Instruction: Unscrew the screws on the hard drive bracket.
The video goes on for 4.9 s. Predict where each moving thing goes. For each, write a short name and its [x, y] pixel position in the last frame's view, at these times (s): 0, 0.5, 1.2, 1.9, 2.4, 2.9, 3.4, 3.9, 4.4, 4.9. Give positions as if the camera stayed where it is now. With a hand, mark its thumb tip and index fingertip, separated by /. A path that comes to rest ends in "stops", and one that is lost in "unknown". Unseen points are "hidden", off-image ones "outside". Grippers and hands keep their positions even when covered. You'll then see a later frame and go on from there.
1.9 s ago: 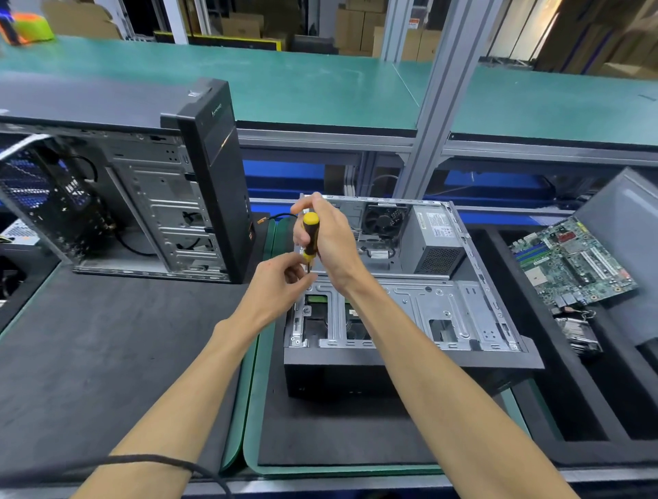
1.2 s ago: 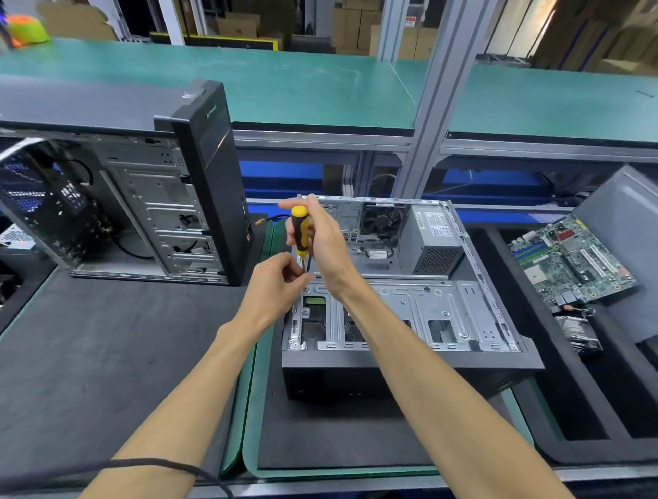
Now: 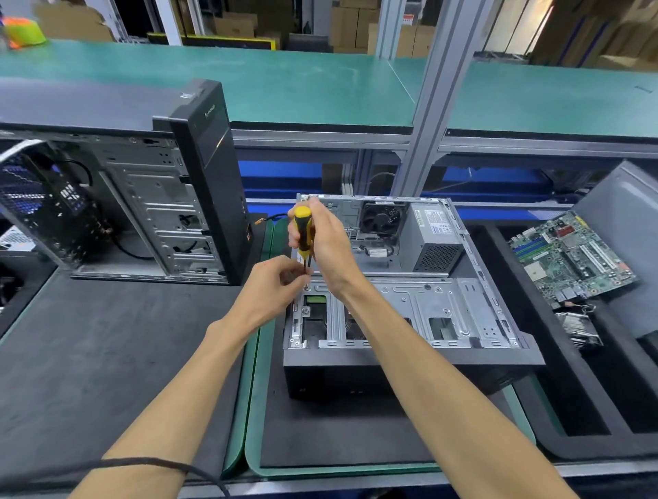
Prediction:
yellow and black screwdriver: [303, 237] [305, 236] [305, 233] [311, 223] [314, 232] [314, 233] [314, 233] [314, 236] [312, 238] [317, 232]
left hand: [308, 277]/[310, 278] [309, 273]/[304, 278] [311, 273]/[304, 277] [291, 274]/[307, 264] [292, 276]/[307, 271] [294, 277]/[308, 272] [292, 277]/[308, 273] [288, 278]/[307, 273] [289, 277]/[309, 272] [295, 279]/[311, 274]
right hand: [310, 199]/[287, 219] [290, 212]/[292, 222] [310, 202]/[287, 220] [321, 191]/[296, 203] [323, 202]/[299, 215] [325, 203]/[301, 216] [324, 203]/[301, 217] [321, 200]/[298, 226] [321, 197]/[294, 226] [324, 195]/[301, 220]

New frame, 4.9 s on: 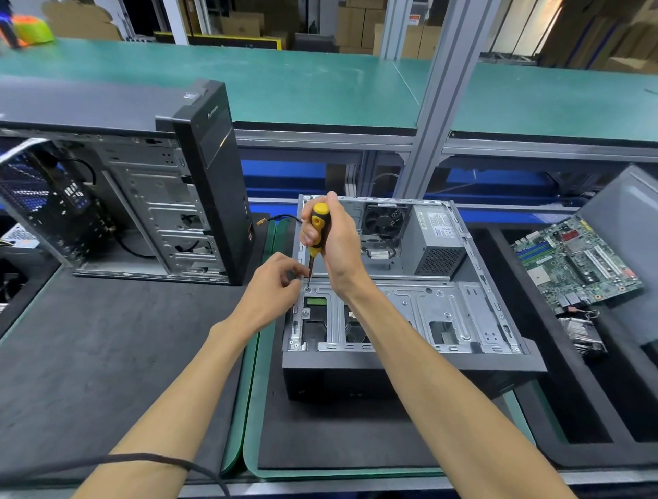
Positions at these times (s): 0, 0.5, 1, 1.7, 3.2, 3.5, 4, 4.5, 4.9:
yellow and black screwdriver: [318, 235] [339, 224] [438, 238] [420, 245] [390, 265] [391, 273] [382, 267] [373, 273] [374, 272]
left hand: [295, 281]/[311, 275] [323, 276]/[323, 277] [390, 293]/[393, 291] [346, 274]/[371, 276] [341, 316]/[357, 302] stops
right hand: [326, 197]/[301, 222] [353, 187]/[325, 210] [461, 202]/[430, 221] [440, 205]/[413, 228] [392, 228]/[381, 246] [382, 235]/[384, 259] [384, 229]/[378, 246] [366, 233]/[369, 242] [368, 231]/[366, 244]

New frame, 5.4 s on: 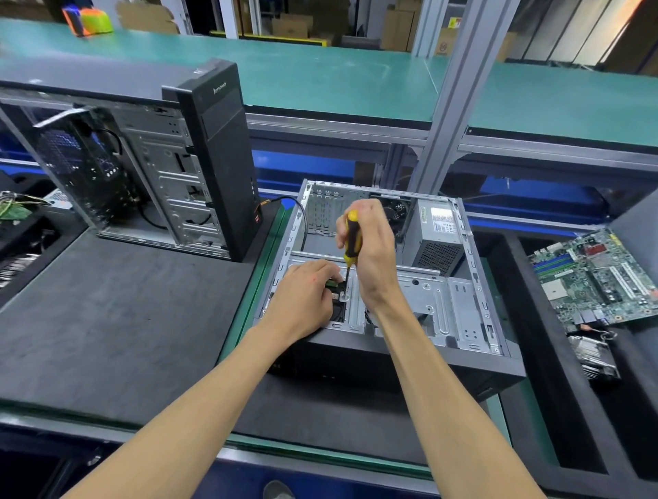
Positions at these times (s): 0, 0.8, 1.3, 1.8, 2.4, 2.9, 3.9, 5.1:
yellow and black screwdriver: [352, 244] [361, 239] [357, 241] [358, 240] [352, 241] [358, 239] [367, 243] [359, 244]
left hand: [318, 291]/[337, 280] [340, 295]/[345, 292] [339, 296]/[345, 291] [340, 295]/[346, 288] [338, 295]/[345, 286] [341, 294]/[345, 286] [342, 295]/[346, 287] [335, 296]/[350, 283]
right hand: [359, 204]/[345, 219] [371, 204]/[351, 213] [359, 203]/[354, 211] [373, 196]/[346, 211] [351, 204]/[349, 211] [367, 206]/[346, 211] [365, 209]/[371, 214] [360, 212]/[353, 216]

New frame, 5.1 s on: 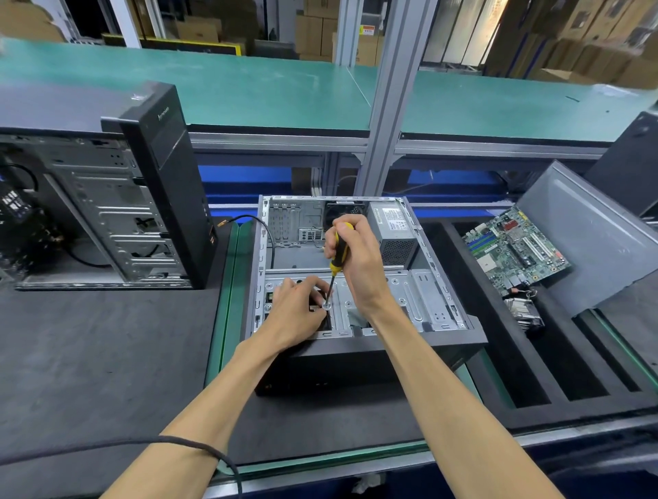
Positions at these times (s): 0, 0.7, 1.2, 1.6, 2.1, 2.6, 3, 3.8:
yellow and black screwdriver: [339, 255] [343, 258] [347, 252] [348, 249] [383, 239] [409, 248] [399, 246] [286, 259]
left hand: [317, 307]/[330, 291] [295, 302]/[325, 290] [308, 303]/[326, 290] [331, 302]/[329, 293] [329, 290]/[334, 287] [347, 293]/[353, 294] [341, 287]/[351, 286] [239, 292]/[263, 282]
right hand: [336, 226]/[329, 230] [349, 218]/[333, 236] [354, 214]/[339, 231] [358, 207]/[342, 226] [400, 196]/[384, 215] [427, 210]/[414, 226] [416, 208]/[400, 226] [291, 220]/[286, 240]

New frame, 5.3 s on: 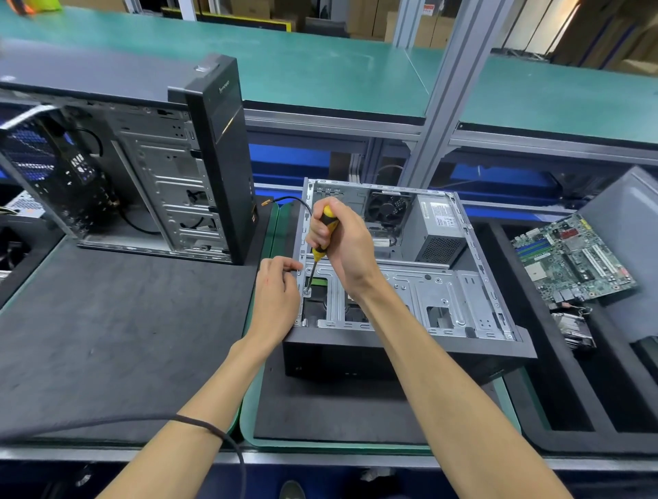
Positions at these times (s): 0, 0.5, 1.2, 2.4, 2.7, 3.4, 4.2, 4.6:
yellow and black screwdriver: [322, 241] [317, 239] [315, 236] [321, 241] [321, 242] [305, 242] [314, 244] [314, 243]
right hand: [324, 202]/[314, 219] [316, 202]/[304, 221] [321, 200]/[303, 213] [324, 202]/[323, 220] [321, 209]/[320, 221] [296, 213]/[303, 232] [309, 202]/[314, 214] [307, 208]/[313, 226]

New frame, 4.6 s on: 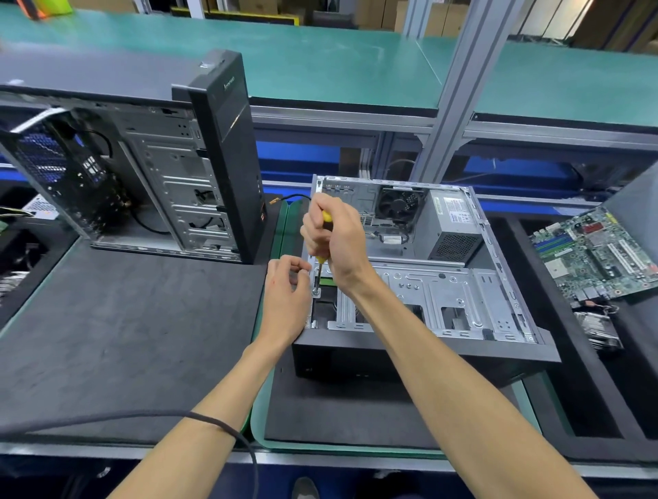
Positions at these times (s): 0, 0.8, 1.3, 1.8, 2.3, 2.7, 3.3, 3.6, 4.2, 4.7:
yellow and black screwdriver: [323, 243] [308, 241] [319, 248] [320, 238] [320, 236] [318, 238] [322, 237] [321, 239] [324, 241] [328, 237]
left hand: [301, 271]/[308, 268] [303, 268]/[309, 271] [301, 270]/[309, 269] [300, 270]/[309, 268] [302, 270]/[308, 268] [303, 269]/[309, 268] [317, 301]/[318, 286] [316, 299]/[312, 280] [320, 296]/[314, 272] [319, 300]/[315, 284]
right hand: [315, 206]/[321, 225] [301, 207]/[299, 215] [308, 212]/[312, 233] [323, 204]/[313, 216] [326, 195]/[307, 220] [324, 195]/[300, 223] [324, 201]/[307, 218] [321, 206]/[306, 218] [319, 209]/[317, 215] [336, 200]/[306, 214]

